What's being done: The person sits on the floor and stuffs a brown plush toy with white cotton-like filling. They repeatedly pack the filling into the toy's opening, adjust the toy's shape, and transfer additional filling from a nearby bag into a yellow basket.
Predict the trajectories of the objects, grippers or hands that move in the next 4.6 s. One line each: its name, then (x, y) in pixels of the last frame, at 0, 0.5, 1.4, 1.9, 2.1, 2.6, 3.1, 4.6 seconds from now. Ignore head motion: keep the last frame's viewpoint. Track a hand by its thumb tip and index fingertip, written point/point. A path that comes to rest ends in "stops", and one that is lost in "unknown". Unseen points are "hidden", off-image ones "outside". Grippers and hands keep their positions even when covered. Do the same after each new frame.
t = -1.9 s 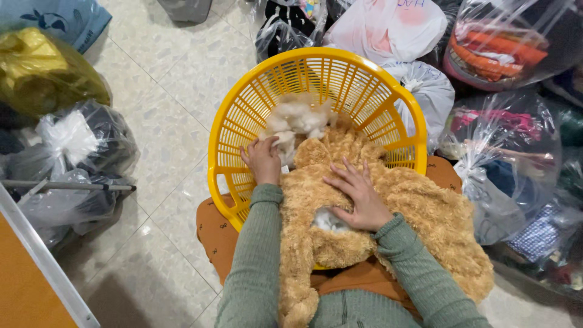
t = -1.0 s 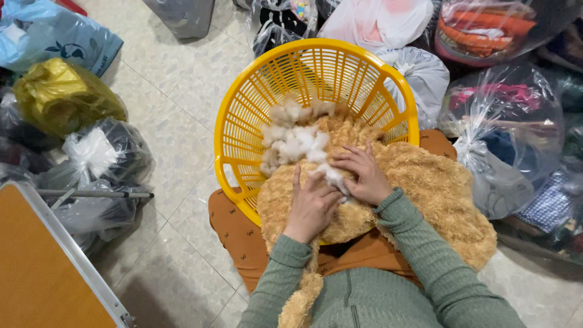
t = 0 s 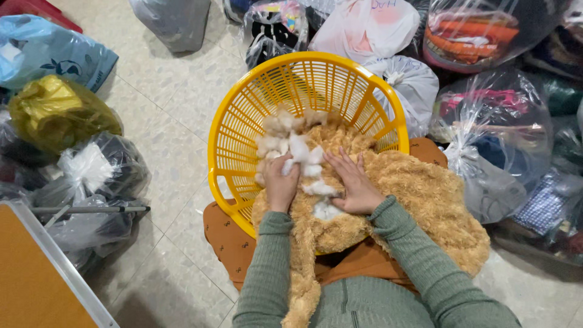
brown plush toy: (363, 199) (357, 199) (354, 203) (348, 204) (347, 202) (345, 205) (340, 203) (334, 204)
large clump of white filling: (303, 159) (332, 194) (319, 188) (320, 206) (322, 206) (321, 211) (317, 208) (314, 214)
left hand: (296, 166)/(289, 157) (330, 211)/(332, 201) (324, 204)/(324, 197) (311, 218)/(305, 182) (319, 216)/(320, 194) (317, 215)/(320, 208) (315, 206)/(303, 175) (315, 207)/(283, 172)
right hand: (330, 201)/(325, 154) (345, 196)/(333, 151) (329, 193)/(327, 163) (330, 197)/(330, 164) (330, 201)/(329, 167) (325, 210)/(321, 173) (327, 208)/(320, 173) (321, 208)/(311, 173)

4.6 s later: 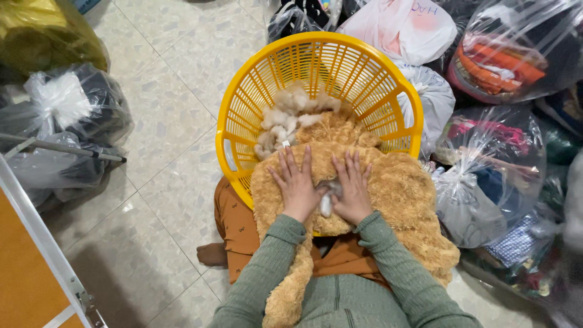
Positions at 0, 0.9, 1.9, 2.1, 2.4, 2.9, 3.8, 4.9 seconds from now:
brown plush toy: (350, 191) (355, 188) (354, 187) (354, 185) (353, 188) (354, 187) (352, 182) (338, 180)
left hand: (329, 190)/(307, 147) (317, 176)/(310, 175) (319, 180)/(313, 180) (322, 184)/(317, 184) (322, 196)/(317, 193) (325, 204)/(322, 198) (319, 188)/(311, 182) (301, 202)/(298, 198)
right hand: (334, 193)/(335, 155) (335, 189)/(338, 153) (329, 196)/(328, 147) (329, 178)/(326, 147) (328, 186)/(327, 158) (335, 183)/(331, 160) (348, 197)/(341, 180) (354, 190)/(361, 172)

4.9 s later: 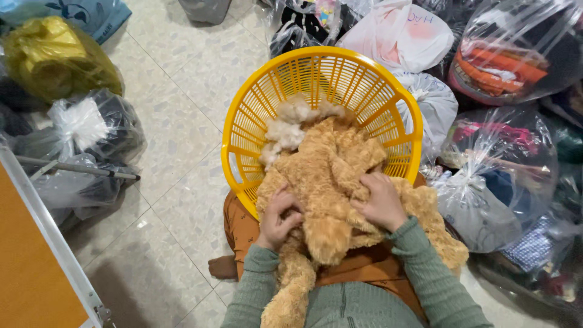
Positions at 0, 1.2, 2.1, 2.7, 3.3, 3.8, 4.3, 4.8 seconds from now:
brown plush toy: (337, 191) (354, 175) (353, 183) (331, 201) (324, 192) (332, 187) (330, 183) (346, 164)
left hand: (301, 214)/(298, 210) (344, 175)/(331, 149) (289, 224)/(288, 191) (331, 191)/(309, 153) (312, 238)/(313, 221) (304, 207)/(295, 191) (315, 220)/(324, 193) (324, 186)/(324, 171)
right hand: (354, 200)/(360, 182) (460, 169)/(462, 146) (442, 161)/(439, 154) (310, 261)/(322, 250) (339, 159)/(357, 147) (358, 160)/(360, 151) (348, 173)/(350, 144) (400, 185)/(400, 160)

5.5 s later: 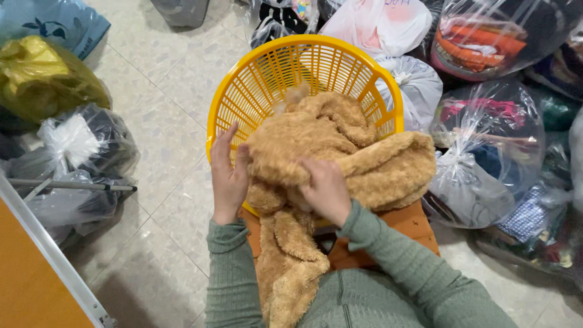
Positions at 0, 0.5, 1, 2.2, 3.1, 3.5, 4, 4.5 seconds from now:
brown plush toy: (319, 164) (311, 173) (301, 173) (301, 177) (316, 178) (321, 190) (316, 188) (316, 188)
left hand: (249, 148)/(240, 129) (294, 208)/(289, 165) (172, 176)/(179, 163) (264, 168)/(259, 157) (274, 220)/(259, 201) (305, 259)/(276, 243) (280, 154)/(265, 144) (286, 160)/(278, 155)
right hand: (304, 185)/(295, 159) (378, 198)/(373, 172) (268, 283)/(244, 239) (334, 119)/(337, 90) (450, 175)/(436, 162) (396, 212)/(390, 165) (335, 212)/(326, 213) (335, 191)/(341, 171)

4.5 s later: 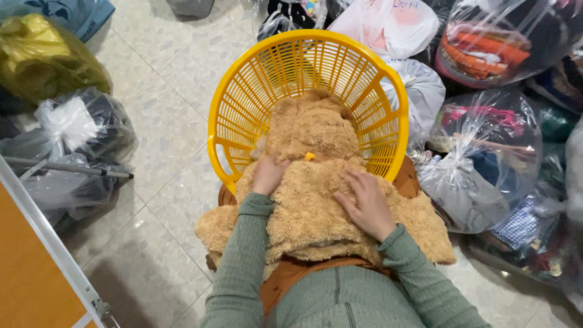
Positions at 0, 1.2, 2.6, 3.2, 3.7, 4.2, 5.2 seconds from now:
brown plush toy: (317, 193) (316, 196) (313, 186) (317, 184) stops
left hand: (288, 163)/(280, 157) (304, 185)/(307, 180) (312, 208)/(305, 165) (322, 221)/(315, 168) (323, 198)/(315, 143) (295, 174)/(303, 130) (338, 224)/(331, 195)
right hand: (336, 198)/(343, 178) (331, 127)/(341, 114) (340, 136)/(341, 129) (345, 190)/(349, 185) (346, 181)/(350, 176) (329, 203)/(330, 163) (350, 185)/(335, 157)

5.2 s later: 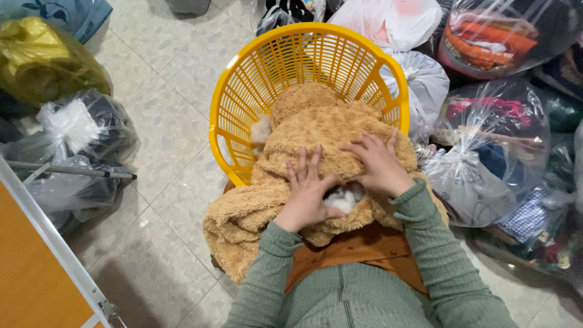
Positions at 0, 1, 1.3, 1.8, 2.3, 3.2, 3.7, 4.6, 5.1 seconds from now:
brown plush toy: (326, 171) (327, 171) (326, 174) (325, 173) (324, 172) (323, 155) (326, 157) (332, 169) (338, 169)
small clump of white filling: (261, 129) (261, 129) (261, 129) (261, 129) (261, 129) (270, 110) (273, 117) (331, 181) (338, 187)
left hand: (345, 215)/(338, 186) (316, 166)/(326, 131) (312, 167)/(327, 131) (311, 194)/(309, 168) (325, 190)/(320, 173) (273, 129)/(274, 113) (271, 123)/(271, 122) (323, 183)/(324, 175) (337, 191)/(328, 150)
right hand: (357, 176)/(343, 147) (352, 178)/(351, 168) (346, 183)/(346, 165) (347, 175)/(339, 160) (348, 185)/(342, 168) (343, 180)/(338, 158) (344, 179)/(335, 149) (342, 180)/(338, 155) (347, 181)/(343, 144)

